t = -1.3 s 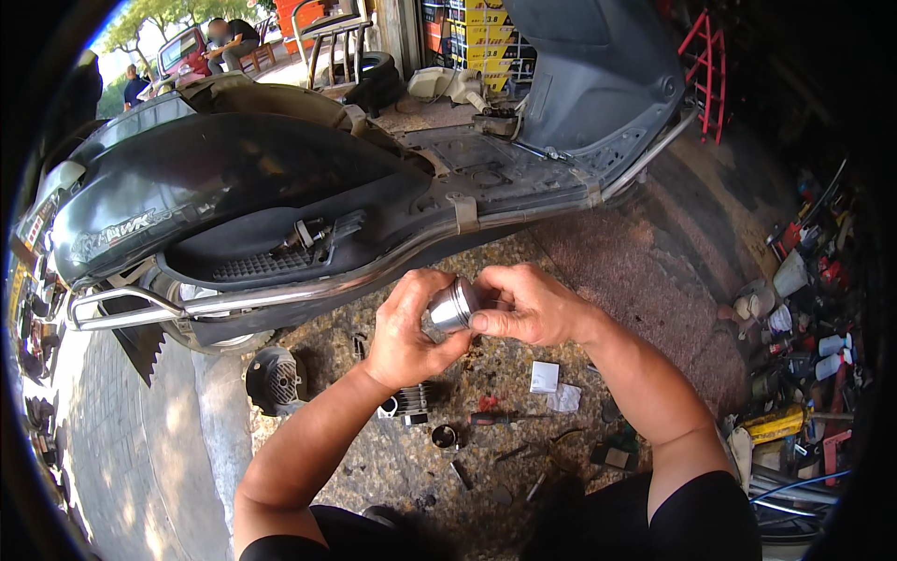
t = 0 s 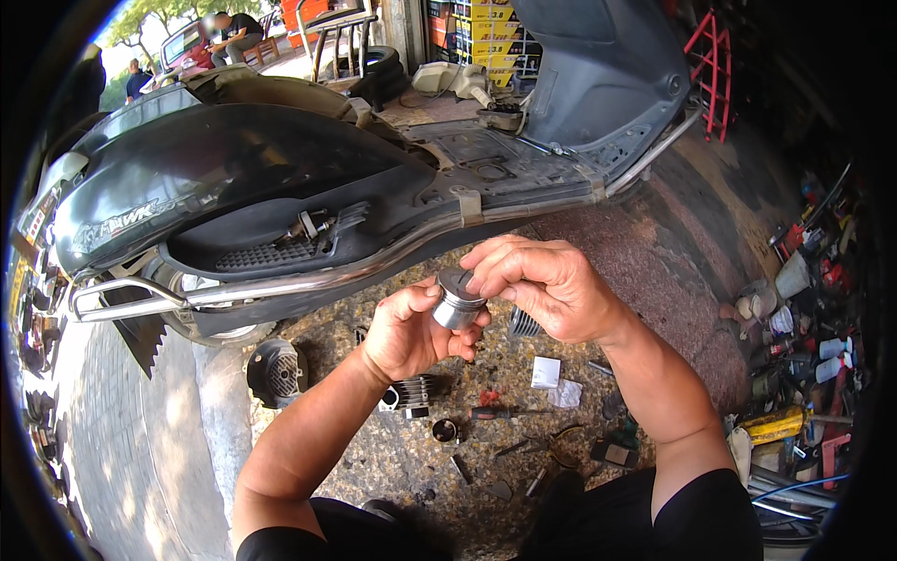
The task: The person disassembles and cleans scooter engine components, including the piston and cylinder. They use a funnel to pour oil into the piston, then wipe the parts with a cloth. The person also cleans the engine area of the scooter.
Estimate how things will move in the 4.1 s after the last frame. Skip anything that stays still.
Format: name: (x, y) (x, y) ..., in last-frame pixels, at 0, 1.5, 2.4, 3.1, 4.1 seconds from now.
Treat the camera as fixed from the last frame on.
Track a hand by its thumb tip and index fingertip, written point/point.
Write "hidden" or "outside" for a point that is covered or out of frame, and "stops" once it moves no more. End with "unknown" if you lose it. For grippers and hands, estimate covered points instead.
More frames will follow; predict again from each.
silver piston: (457, 300) (461, 312) (439, 280) (444, 281) (446, 291)
left hand: (428, 281)/(479, 289) (434, 290)/(481, 304) (449, 283)/(447, 272) (439, 285)/(443, 271) (426, 277)/(457, 277)
right hand: (501, 284)/(487, 293) (504, 311)/(505, 315) (465, 295)/(470, 254) (464, 299)/(466, 256) (465, 309)/(457, 267)

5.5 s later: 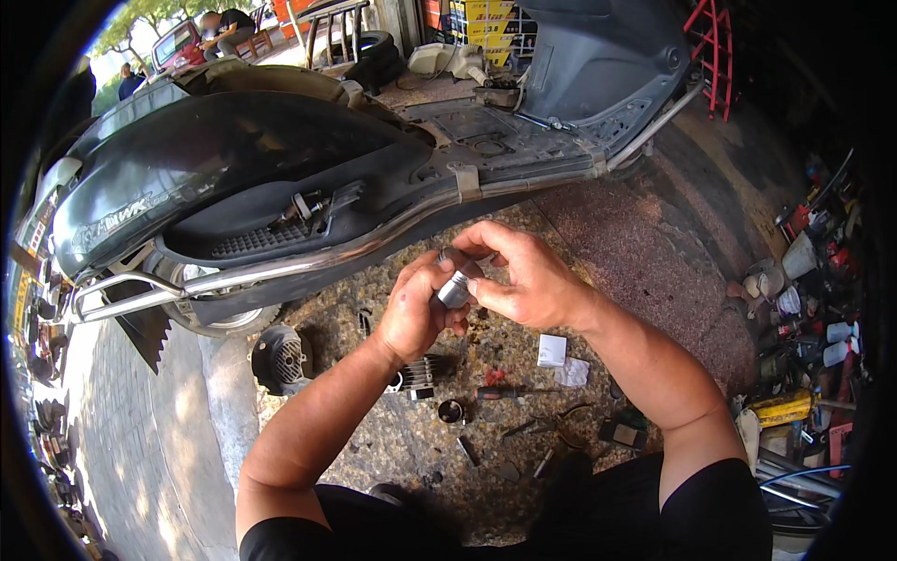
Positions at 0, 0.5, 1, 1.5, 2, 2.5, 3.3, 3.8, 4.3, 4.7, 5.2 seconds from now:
silver piston: (455, 283) (465, 285) (483, 281) (493, 274) (511, 338) (546, 381) (556, 382) stops
steel piston pin: hidden hidden hidden hidden hidden hidden (564, 179) (504, 271) (483, 297) hidden hidden
small clear plastic wrapper: hidden hidden hidden hidden hidden hidden (543, 173) (493, 255) (478, 260) (485, 275) (494, 331)
left hand: (443, 262)/(466, 267) (446, 257)/(474, 272) (463, 271)/(473, 271) (477, 278)/(485, 269) (506, 341)/(502, 328) (560, 391)/(549, 383) (556, 369)/(539, 355) (492, 244)/(491, 254) (479, 268)/(483, 268) (477, 284)/(477, 294) (498, 339)/(494, 348)
right hand: (476, 286)/(459, 246) (477, 290)/(455, 241) (486, 291)/(469, 254) (496, 285)/(489, 242) (573, 183)/(572, 178) (550, 127)/(545, 112) (576, 188)/(571, 180) (523, 253)/(517, 238) (489, 255)/(490, 261) (542, 383)/(549, 382) (565, 436)/(567, 429)

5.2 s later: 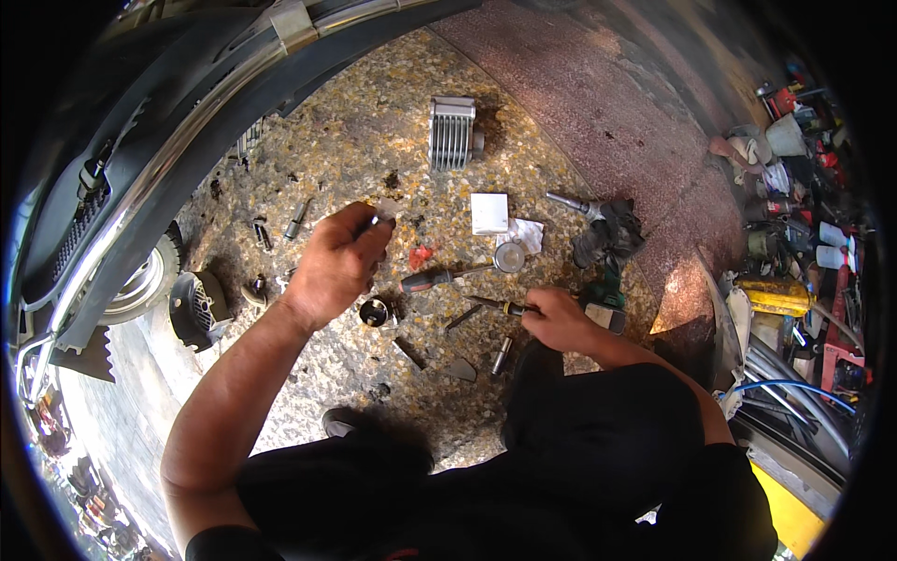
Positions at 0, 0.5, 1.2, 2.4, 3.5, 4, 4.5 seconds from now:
silver piston: (509, 257) (509, 257) (509, 257) (509, 257) (506, 257) (507, 265) (493, 243)
small clear plastic wrapper: (384, 212) (401, 225) hidden hidden hidden hidden hidden
yellow-handled pliers: (507, 306) (471, 266) (457, 268) (493, 339) stops
left hand: (391, 224)/(390, 236) (405, 243)/(402, 259) (427, 233)/(407, 256) (436, 277)/(435, 270) (502, 262)/(482, 247) (504, 274)/(488, 250) (486, 270)/(473, 234)
right hand: (523, 322)/(525, 311) (507, 299)/(471, 282) (459, 298)/(470, 287) (465, 268)/(449, 282) (529, 246)/(524, 250) (528, 250)/(518, 252) (529, 237)/(524, 233)

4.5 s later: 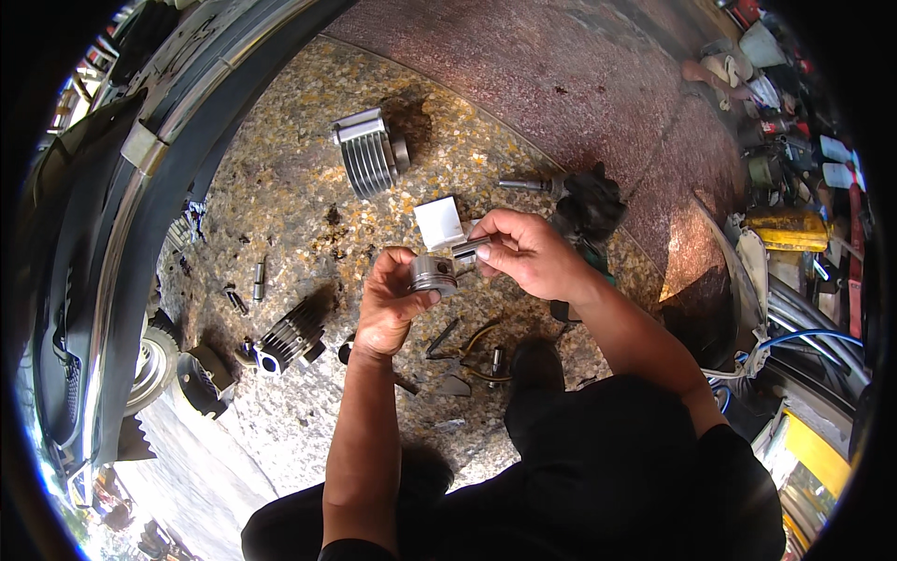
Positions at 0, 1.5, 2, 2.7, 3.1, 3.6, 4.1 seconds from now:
silver piston: (432, 275) (431, 274) (437, 273) (451, 255) (451, 254) (454, 255) (446, 262)
steel piston pin: (469, 248) (473, 264) (468, 267) (474, 251) (472, 252) (475, 249) hidden
left hand: (440, 296)/(416, 261) (444, 303)/(422, 264) (447, 300)/(425, 267) (451, 286)/(429, 255) (449, 289)/(427, 257) (457, 289)/(421, 253) (455, 294)/(428, 259)
right hand: (476, 251)/(472, 246) (489, 267)/(476, 255) (483, 272)/(476, 257) (478, 255)/(483, 249) (473, 247)/(486, 255) (473, 237)/(487, 257) (465, 251)/(478, 271)

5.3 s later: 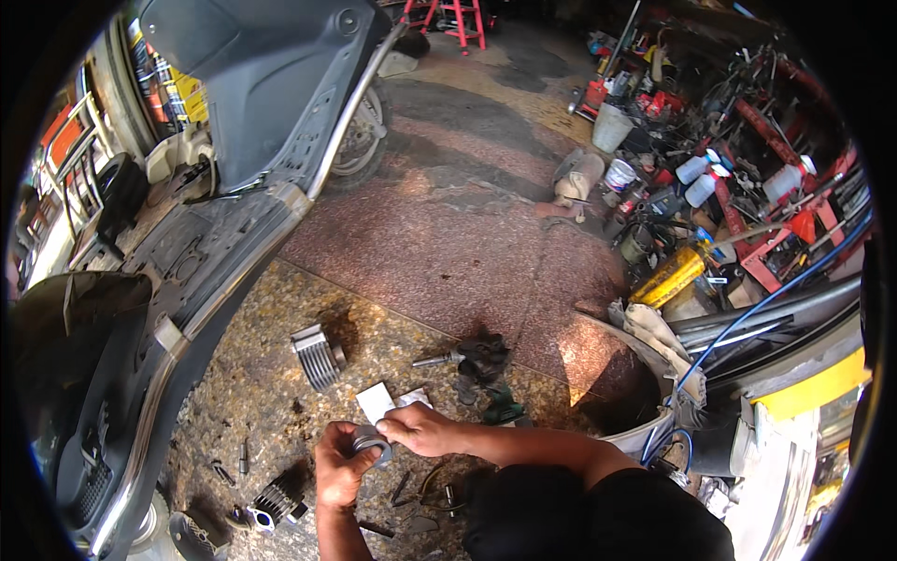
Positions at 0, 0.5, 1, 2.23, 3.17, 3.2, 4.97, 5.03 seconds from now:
silver piston: (370, 445) (362, 444) (333, 430) (303, 432) (208, 437) (205, 438) hidden hidden
steel piston pin: hidden hidden (336, 403) (300, 404) (209, 404) (206, 405) hidden hidden
green cordless impact wrench: (498, 403) (498, 403) (498, 403) (572, 396) (586, 376) stops
dark greasy rag: (482, 360) (482, 360) (482, 360) (569, 357) (542, 358) stops
left hand: (379, 449)/(362, 433) (366, 443)/(348, 427) (327, 424)/(316, 414) (294, 425)/(295, 418) (205, 433)/(200, 419) (202, 434)/(197, 420) unknown
right hand: (377, 427)/(390, 436) (369, 424)/(384, 431) (477, 424)/(484, 416) (569, 381)/(595, 348) (415, 369)/(429, 368) (417, 376)/(430, 374) unknown

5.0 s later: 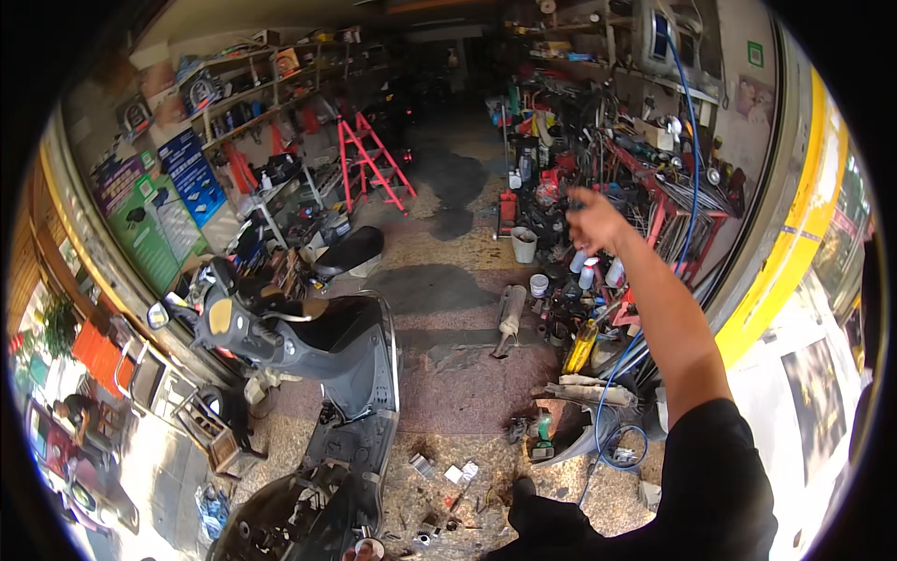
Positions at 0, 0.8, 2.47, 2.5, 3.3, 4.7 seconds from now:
silver piston: (369, 548) (429, 394) (540, 292) (540, 290) (534, 297) (540, 298)
left hand: (365, 545)/(362, 540) (430, 392)/(429, 389) (541, 286)/(541, 286) (542, 284)/(542, 285) (536, 294)/(536, 294) (542, 296)/(542, 297)
right hand: (568, 222)/(567, 200) (579, 379)/(580, 377) (597, 384)/(592, 390) (596, 386)/(589, 392) (643, 326)/(633, 328) (637, 319)/(633, 317)

